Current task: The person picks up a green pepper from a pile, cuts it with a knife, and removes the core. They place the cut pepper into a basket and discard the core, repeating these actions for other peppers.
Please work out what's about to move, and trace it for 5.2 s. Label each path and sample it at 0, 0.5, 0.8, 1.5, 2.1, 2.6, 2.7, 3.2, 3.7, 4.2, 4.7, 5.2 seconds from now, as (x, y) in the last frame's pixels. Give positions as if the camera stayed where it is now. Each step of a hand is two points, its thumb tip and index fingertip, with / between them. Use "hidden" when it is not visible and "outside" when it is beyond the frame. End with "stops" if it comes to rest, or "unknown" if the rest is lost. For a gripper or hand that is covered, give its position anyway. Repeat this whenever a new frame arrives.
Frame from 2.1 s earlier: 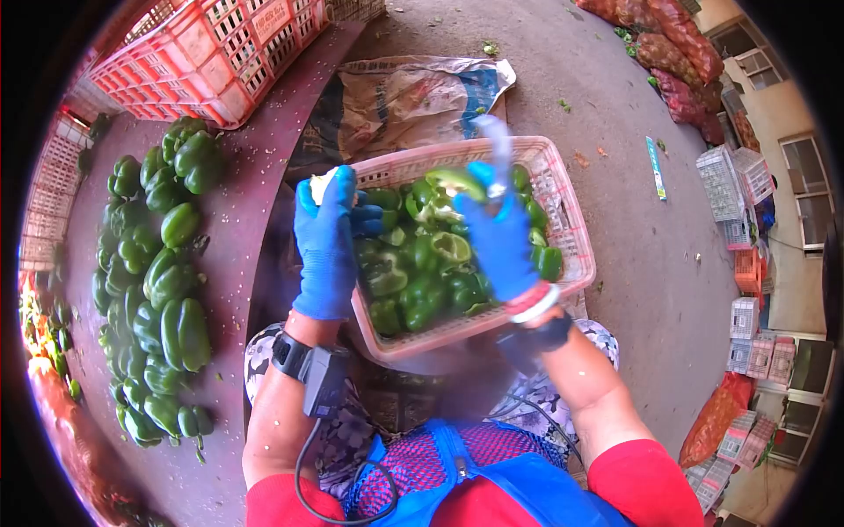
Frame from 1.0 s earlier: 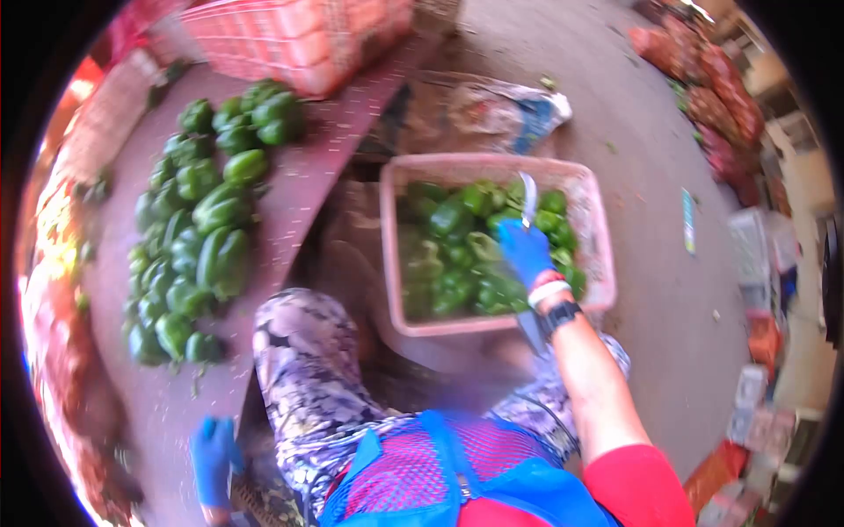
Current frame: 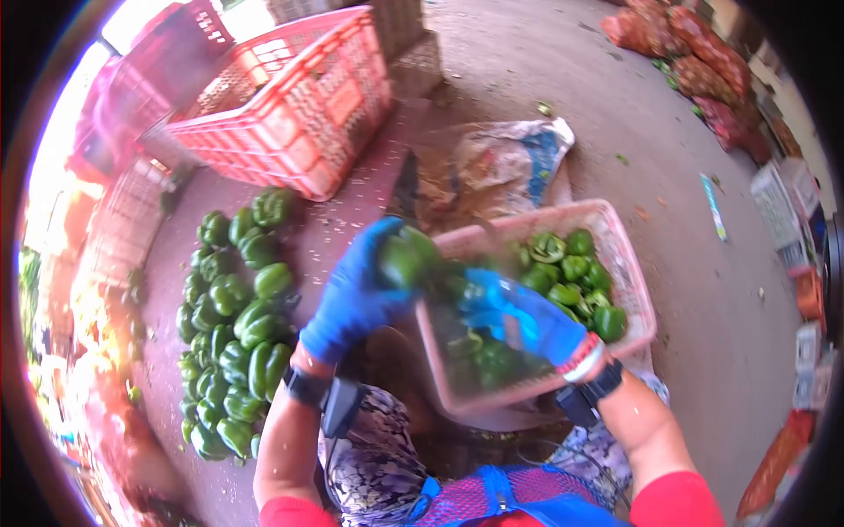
curved knife: (502, 279) (503, 290) (504, 279) (517, 284) (528, 290) (538, 280) (539, 279) (547, 271) (534, 268) (577, 269) (600, 270) (566, 255)
green pepper: (407, 258) (463, 315) (449, 279) (411, 262) (484, 327) (415, 276) (432, 283) (481, 306) (465, 299) (462, 304) (459, 309) (467, 278)
green pepper half: hidden hidden hidden hidden hidden (551, 282) (562, 277) (519, 293) (501, 293) (516, 303) (603, 272) hidden
left hand: (423, 295)/(396, 223) (440, 320)/(477, 301) (454, 298)/(443, 261) (410, 277)/(399, 256) (486, 343)/(486, 290) (389, 259)/(419, 238) (400, 262)/(438, 250) (495, 311)/(498, 287) (477, 299)/(473, 286) (483, 309)/(486, 300) (445, 287)/(445, 283) (438, 266)/(436, 260)
right hand: (496, 287)/(469, 278) (492, 373)/(465, 267) (503, 306)/(514, 260) (521, 305)/(526, 271) (505, 341)/(491, 288) (583, 273)/(536, 269) (592, 267)/(547, 264) (529, 296)/(514, 283) (508, 296)/(499, 269) (546, 290)/(497, 289) (596, 285)/(609, 271) (550, 269)/(545, 273)

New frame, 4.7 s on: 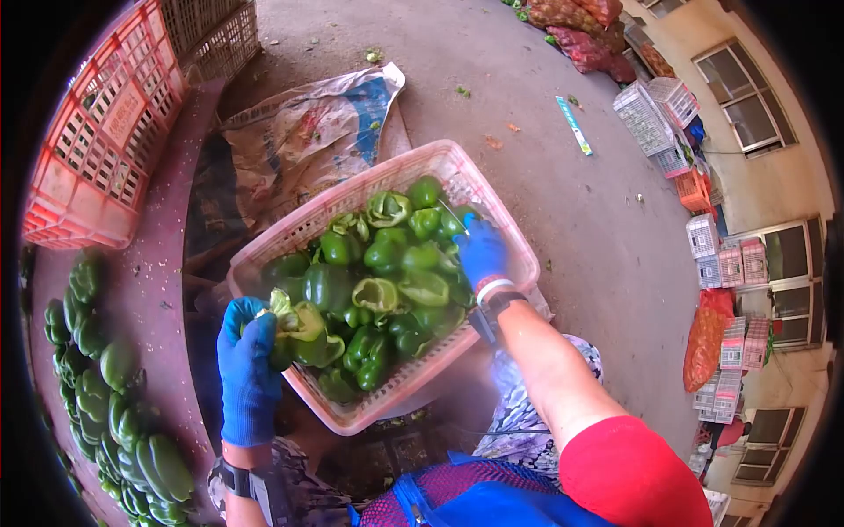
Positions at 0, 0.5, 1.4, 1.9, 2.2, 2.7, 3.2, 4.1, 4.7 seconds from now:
curved knife: (458, 220) (409, 223) (345, 238) (335, 237) (324, 258) (340, 221) (432, 171) (275, 394) (302, 356)
green pepper: (298, 329) (280, 302) (312, 309) (318, 325) (309, 320) (306, 288) (426, 186) hidden hidden
white pepper core: hidden hidden hidden hidden hidden (235, 300) (248, 299) (220, 358) (233, 339)
left hand: (267, 317)/(265, 311) (242, 303)/(238, 295) (280, 330)/(283, 292) (305, 346)/(299, 308) (313, 334)/(307, 306) (246, 316)/(255, 292) (247, 317)/(263, 306) (220, 383)/(251, 358) (247, 356)/(264, 349)
right hand: (457, 238)/(469, 218) (391, 249)/(388, 251) (329, 307)/(305, 259) (341, 328)/(294, 269) (315, 330)/(294, 277) (332, 264)/(304, 264) (424, 193)/(436, 176) (288, 426)/(267, 392) (296, 410)/(298, 383)

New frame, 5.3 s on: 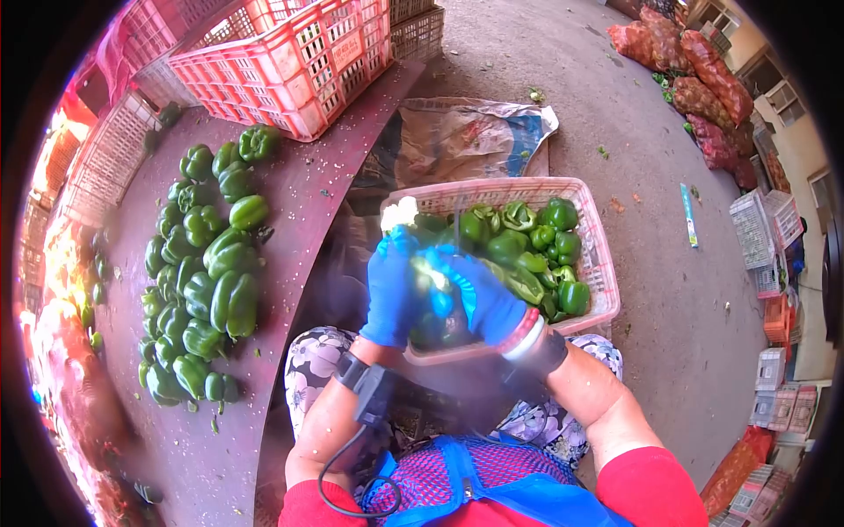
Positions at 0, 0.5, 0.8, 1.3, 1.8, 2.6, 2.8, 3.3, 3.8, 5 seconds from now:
curved knife: (458, 240) (498, 233) (484, 246) (422, 260) (450, 234) (439, 247) (441, 251) (460, 249) (468, 250) (408, 224)
white pepper core: (400, 216) (224, 412) hidden hidden hidden hidden hidden hidden hidden hidden
long green pepper: (233, 303) (233, 303) (233, 303) (268, 266) (423, 260) (398, 235) (406, 234) (340, 214) (449, 290) (318, 220)
left hand: (398, 232)/(414, 239) (226, 432)/(234, 443) (236, 371)/(200, 350) (263, 253)/(259, 245) (393, 250)/(421, 236) (389, 238)/(380, 214) (410, 251)/(382, 212) (340, 226)/(337, 195) (445, 321)/(449, 245) (258, 213)/(306, 186)
right hand: (439, 251)/(422, 259) (489, 251)/(500, 243) (474, 260)/(474, 262) (424, 268)/(409, 262) (428, 291)/(426, 226) (447, 259)/(440, 207) (445, 262)/(447, 205) (453, 274)/(457, 245) (450, 290)/(442, 228) (415, 229)/(413, 217)

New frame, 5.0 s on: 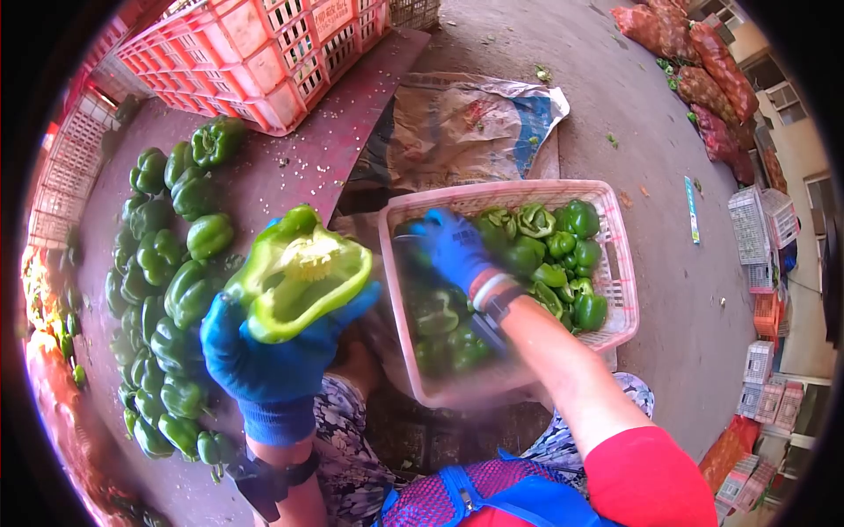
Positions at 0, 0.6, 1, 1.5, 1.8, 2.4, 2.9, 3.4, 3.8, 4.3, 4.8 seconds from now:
curved knife: (411, 237) (487, 312) (474, 328) (546, 403) (529, 336) hidden hidden hidden (424, 315) (497, 385) hidden
long green pepper: (301, 275) (439, 301) (470, 299) (497, 349) (493, 360) (449, 300) (430, 327) hidden hidden hidden hidden
white pepper core: hidden hidden hidden hidden hidden (328, 253) (307, 284) (224, 386) hidden hidden hidden
small green pepper: (218, 448) (218, 448) (218, 448) (218, 448) (218, 448) (218, 448) (218, 448) (218, 448) (218, 448) (209, 448) (477, 339)
left hand: (210, 300)/(277, 231) (449, 315)/(407, 225) (480, 331)/(455, 280) (490, 342)/(471, 312) (484, 365)/(466, 335) (313, 238)/(311, 246) (280, 274)/(292, 273) (199, 378)/(201, 363) outside/(252, 526) (201, 453)/(194, 439) (475, 374)/(458, 310)
right hand: (421, 243)/(417, 228) (469, 325)/(445, 334) (494, 334)/(487, 291) (522, 373)/(484, 317) (511, 378)/(469, 346) (451, 350)/(446, 269) (441, 351)/(435, 301) (444, 347)/(442, 325) (432, 331)/(434, 313) (454, 332)/(441, 329) (487, 368)/(500, 301)

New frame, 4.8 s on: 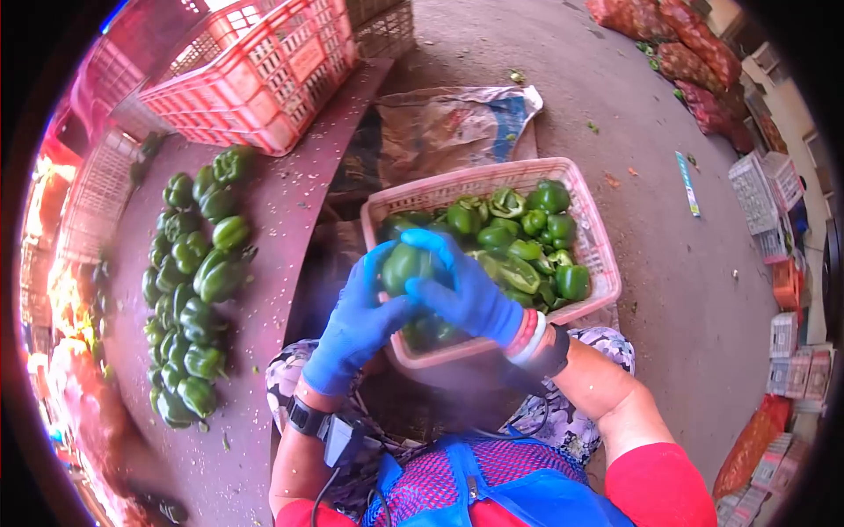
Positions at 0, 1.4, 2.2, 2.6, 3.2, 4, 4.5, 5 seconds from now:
curved knife: hidden (487, 279) (518, 304) (512, 242) (517, 248) (516, 241) (516, 237) (456, 268)
small green pepper: (410, 270) (451, 298) (480, 250) (440, 234) (404, 210) (442, 235) hidden hidden
white pepper core: hidden hidden hidden hidden hidden hidden (489, 214) (402, 243)
left hand: (410, 297)/(396, 251) (441, 300)/(456, 276) (471, 268)/(470, 254) (464, 238)/(463, 238) (427, 205)/(420, 210) (459, 229)/(448, 238) (470, 226)/(456, 200) (414, 251)/(401, 241)
right hand: (413, 287)/(414, 232) (450, 304)/(446, 274) (468, 276)/(478, 233) (473, 256)/(475, 234) (476, 267)/(475, 257) (463, 257)/(468, 244) (504, 202)/(482, 211) (429, 250)/(424, 252)

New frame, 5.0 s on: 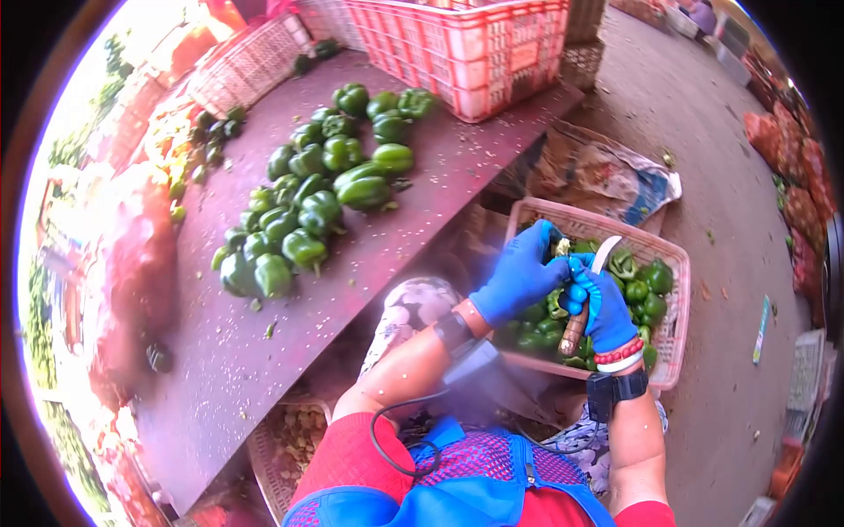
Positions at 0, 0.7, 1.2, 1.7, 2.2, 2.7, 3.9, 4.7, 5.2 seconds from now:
curved knife: (588, 287) (585, 298) (558, 286) (583, 285) (602, 285) (564, 270) hidden (596, 267) (597, 320)
green pepper: (305, 249) (301, 245) (508, 258) (556, 278) (532, 236) (536, 239) (548, 252) (561, 282) (544, 240)
left hand: (568, 257)/(559, 244) (308, 249)/(296, 235) (513, 292)/(506, 228) (551, 291)/(560, 261) (531, 254)/(543, 236) (536, 254)/(534, 230) (559, 273)/(542, 236) (554, 304)/(568, 263) (536, 248)/(557, 224)
right hand: (577, 263)/(570, 263) (597, 254)/(580, 262) (553, 264)/(528, 243) (565, 288)/(559, 253) (603, 246)/(586, 242) (562, 276)/(575, 231) (559, 274)/(579, 244) (568, 304)/(567, 261) (629, 284)/(600, 259)

